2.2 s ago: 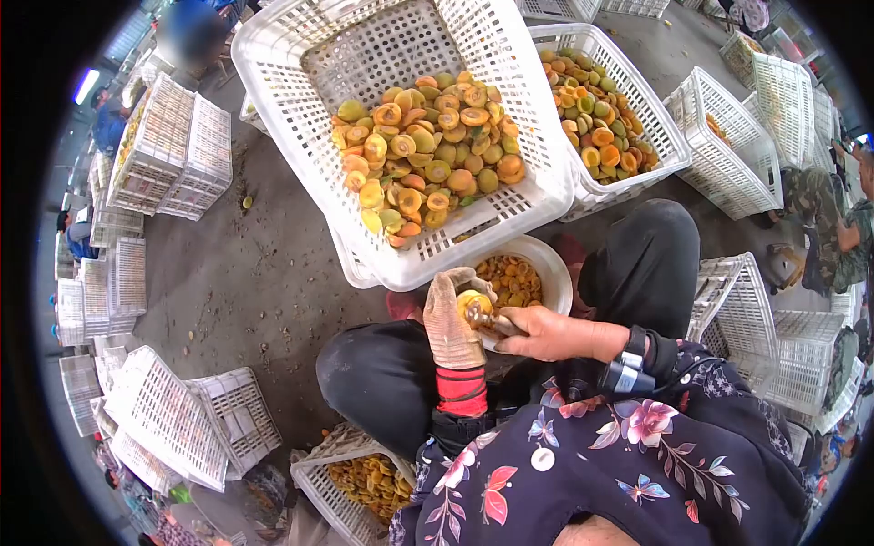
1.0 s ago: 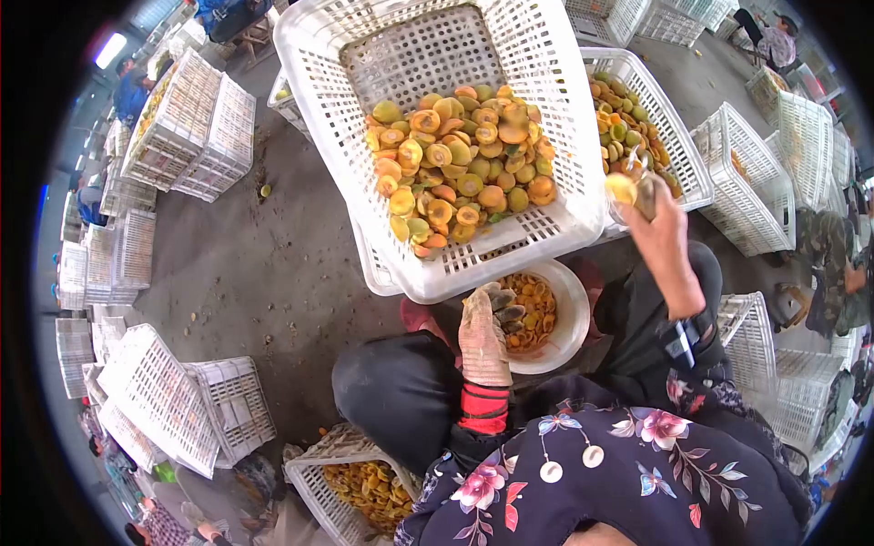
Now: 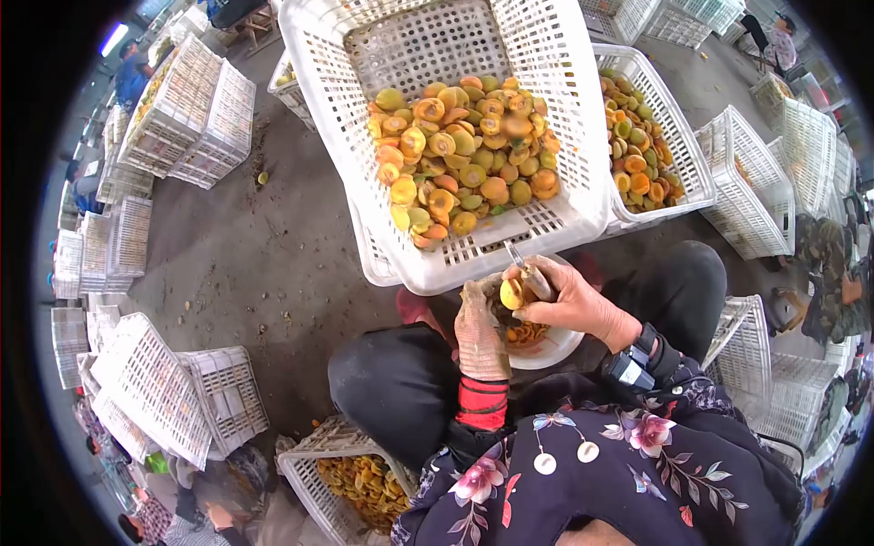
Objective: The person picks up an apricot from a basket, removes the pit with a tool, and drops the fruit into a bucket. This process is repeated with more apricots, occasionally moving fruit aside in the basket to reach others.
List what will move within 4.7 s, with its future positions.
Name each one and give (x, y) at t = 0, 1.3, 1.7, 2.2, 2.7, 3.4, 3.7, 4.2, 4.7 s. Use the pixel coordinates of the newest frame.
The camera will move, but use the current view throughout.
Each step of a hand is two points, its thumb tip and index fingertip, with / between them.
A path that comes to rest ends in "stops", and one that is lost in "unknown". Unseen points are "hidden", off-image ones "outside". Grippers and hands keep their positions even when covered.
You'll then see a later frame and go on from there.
metal pitting tool: (530, 276) (531, 342) (532, 341) (529, 362) (554, 277) (492, 187) (511, 262) (536, 334) (535, 343)
apricot half: (512, 293) (509, 327) (509, 319) (487, 315) (544, 302) hidden hidden hidden hidden
apricot half: hidden hidden hidden hidden hidden (488, 194) (493, 291) (512, 326) (512, 328)
left hand: (473, 285)/(500, 276) (484, 285)/(515, 295) (484, 282)/(515, 288) (450, 280)/(487, 276) (501, 284)/(523, 279) (483, 281)/(496, 274) (466, 282)/(483, 265) (475, 286)/(511, 282) (485, 282)/(518, 280)
right hand: (522, 317)/(510, 276) (530, 362)/(532, 340) (535, 361)/(532, 365) (538, 382)/(539, 362) (555, 301)/(558, 282) (500, 199)/(503, 184) (512, 291)/(496, 288) (546, 353)/(556, 337) (541, 372)/(537, 365)

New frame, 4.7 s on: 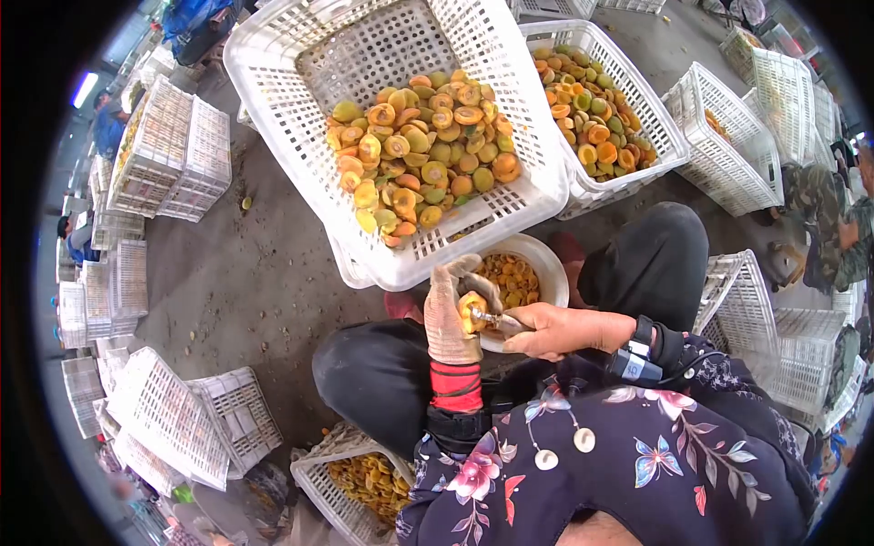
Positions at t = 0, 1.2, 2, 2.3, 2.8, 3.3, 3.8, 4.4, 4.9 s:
metal pitting tool: (498, 322) (496, 337) (499, 317) (493, 319) (492, 324) (503, 324) (502, 334) (486, 305) (486, 285)
apricot half: (471, 310) (471, 309) (456, 304) (463, 303) (462, 308) (477, 311) (485, 310) (462, 298) (483, 296)
left hand: (436, 268)/(474, 263) (440, 264)/(458, 257) (416, 272)/(433, 261) (425, 270)/(444, 272) (428, 270)/(443, 260) (468, 267)/(477, 265) (472, 260)/(483, 262) (428, 268)/(444, 257) (459, 268)/(474, 254)
right hand: (507, 351)/(506, 345) (504, 368)/(498, 358) (515, 330)/(521, 315) (500, 323)/(504, 308) (498, 328)/(500, 314) (507, 348)/(509, 346) (509, 357)/(513, 356) (479, 329)/(482, 311) (488, 303)/(488, 283)

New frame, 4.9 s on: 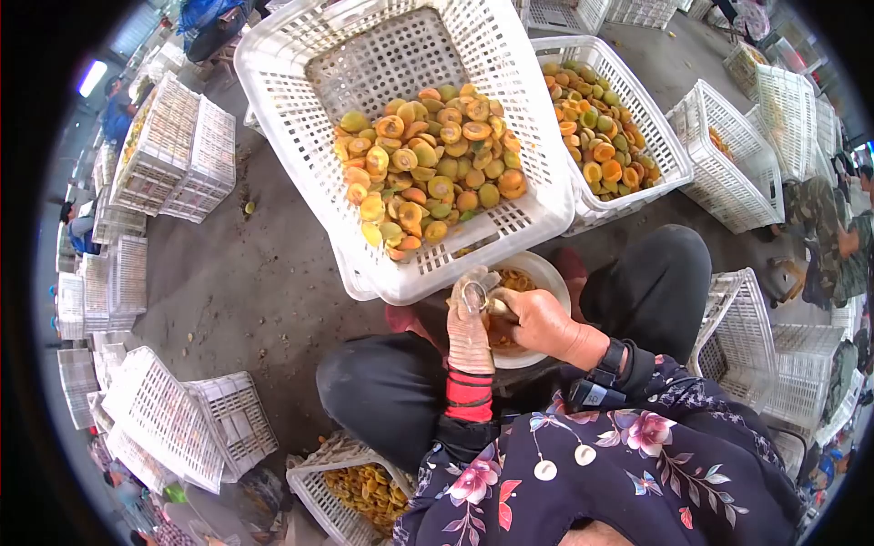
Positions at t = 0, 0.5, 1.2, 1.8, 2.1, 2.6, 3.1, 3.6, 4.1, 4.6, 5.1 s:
metal pitting tool: (492, 303) (479, 167) (458, 279) (491, 343) (492, 342) (491, 346) (506, 353) (500, 350) (499, 310) (491, 174) (423, 223)
apricot half: hidden hidden (442, 312) (462, 332) (463, 328) (465, 333) (478, 338) (479, 333) (477, 327) hidden hidden
left hand: (465, 286)/(479, 271) (436, 294)/(449, 281) (428, 302)/(433, 288) (399, 299)/(438, 282) (404, 292)/(438, 279) (415, 288)/(450, 281) (419, 289)/(448, 282) (431, 284)/(466, 278) (436, 284)/(453, 274) (433, 297)/(440, 283) (402, 298)/(417, 278)
right hand: (493, 321)/(494, 301) (459, 195)/(471, 187) (449, 303)/(452, 307) (503, 350)/(507, 337) (506, 349)/(508, 337) (494, 367)/(496, 370) (511, 376)/(505, 357) (504, 376)/(505, 379) (488, 333)/(493, 333) (480, 197)/(488, 189) (420, 250)/(422, 243)

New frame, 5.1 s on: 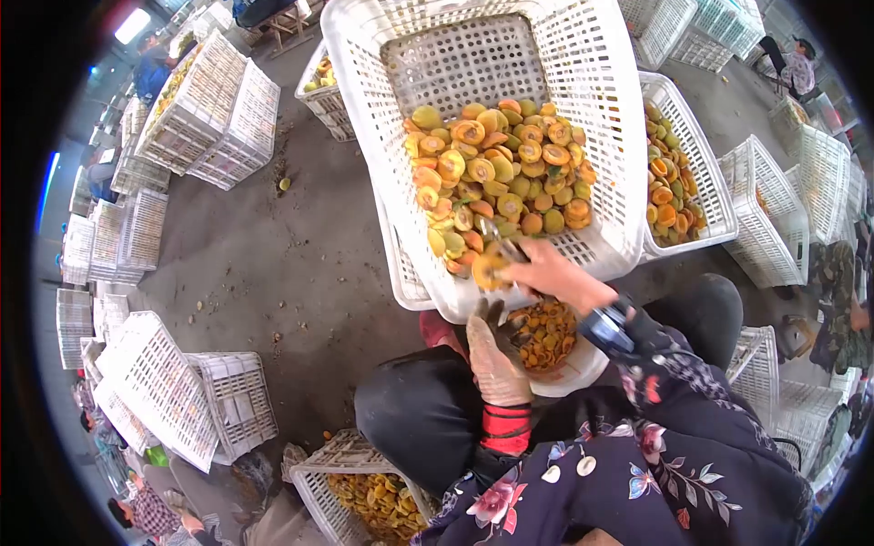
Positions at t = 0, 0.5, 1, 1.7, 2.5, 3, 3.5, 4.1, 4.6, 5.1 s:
metal pitting tool: (505, 246) (555, 358) (553, 364) (559, 379) (632, 287) (481, 211) (514, 281) (563, 357) (553, 365) (561, 373)
apricot half: (490, 270) (532, 344) (536, 349) (537, 352) (609, 303) hidden hidden hidden hidden hidden
apricot half: hidden hidden hidden hidden hidden (473, 241) (505, 315) (546, 349) stops
left hand: (474, 322)/(486, 301) (496, 325)/(531, 320) (503, 326)/(537, 331) (511, 321)/(543, 336) (547, 323)/(553, 306) (487, 329)/(497, 313) (476, 328)/(496, 306) (521, 330)/(546, 324) (521, 326)/(536, 321) (522, 325)/(542, 329)
right hand: (500, 274)/(498, 265) (561, 376)/(574, 361) (550, 379)/(560, 363) (564, 401)/(562, 381) (620, 308)/(622, 297) (466, 227)/(475, 235) (517, 313)/(515, 310) (573, 380)/(583, 361) (557, 384)/(565, 366) (564, 392)/(564, 393)

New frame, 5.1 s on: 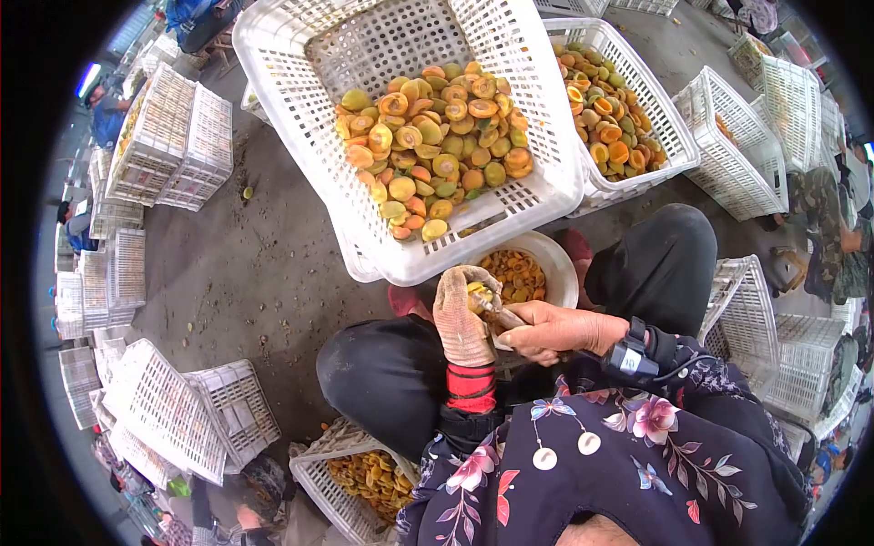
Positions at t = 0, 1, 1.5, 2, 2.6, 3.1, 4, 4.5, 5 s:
metal pitting tool: (500, 315) (578, 206) (425, 220) (461, 253) (506, 300) (500, 311) (523, 294) (594, 141) (435, 208)
apricot half: (478, 296) (547, 222) hidden hidden hidden hidden hidden hidden hidden
apricot half: (434, 229) (434, 229) (419, 231) (457, 282) (487, 285) (486, 289) (479, 285) (578, 147) hidden
left hand: (450, 271)/(476, 274) (467, 269)/(486, 257) (446, 279)/(457, 266) (456, 275)/(448, 259) (458, 272)/(478, 264) (462, 271)/(479, 270) (454, 269)/(467, 260) (462, 270)/(477, 261) (451, 273)/(463, 261)
right hand: (504, 335)/(508, 337) (557, 224)/(563, 207) (427, 233)/(437, 219) (457, 270)/(465, 269) (518, 319)/(527, 301) (511, 318)/(517, 304) (529, 319)/(529, 297) (569, 162)/(577, 139) (448, 210)/(444, 205)

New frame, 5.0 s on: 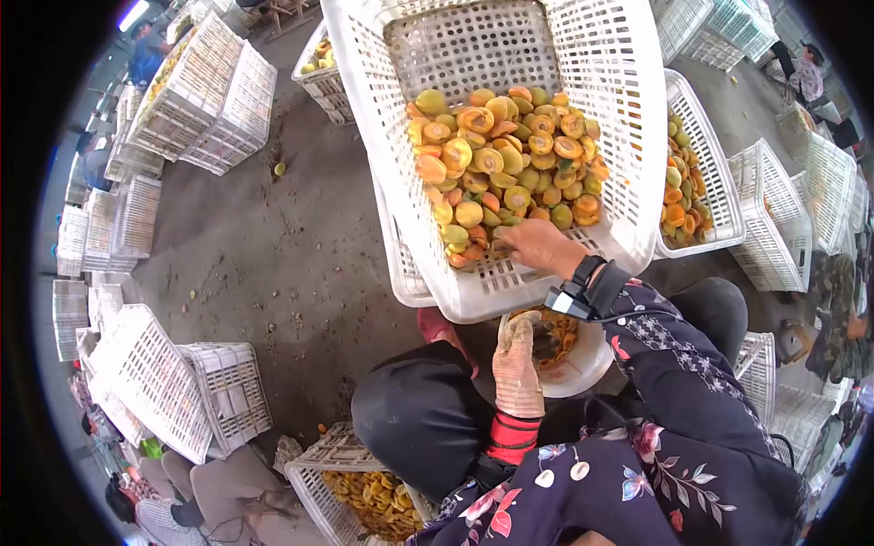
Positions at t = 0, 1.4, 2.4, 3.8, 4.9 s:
metal pitting tool: (500, 243) (565, 368) (586, 344) (547, 344) (572, 374)
apricot half: (503, 236) (549, 351) (564, 356) hidden hidden
apricot half: hidden hidden hidden (537, 345) (551, 365)
left hand: (520, 325)/(531, 313) (529, 325)/(554, 332) (540, 323)/(560, 314) (508, 328)/(528, 316) (532, 329)/(560, 344)
right hand: (514, 248)/(510, 241) (569, 388)/(574, 375) (589, 364)/(592, 344) (549, 366)/(561, 343) (575, 398)/(571, 380)

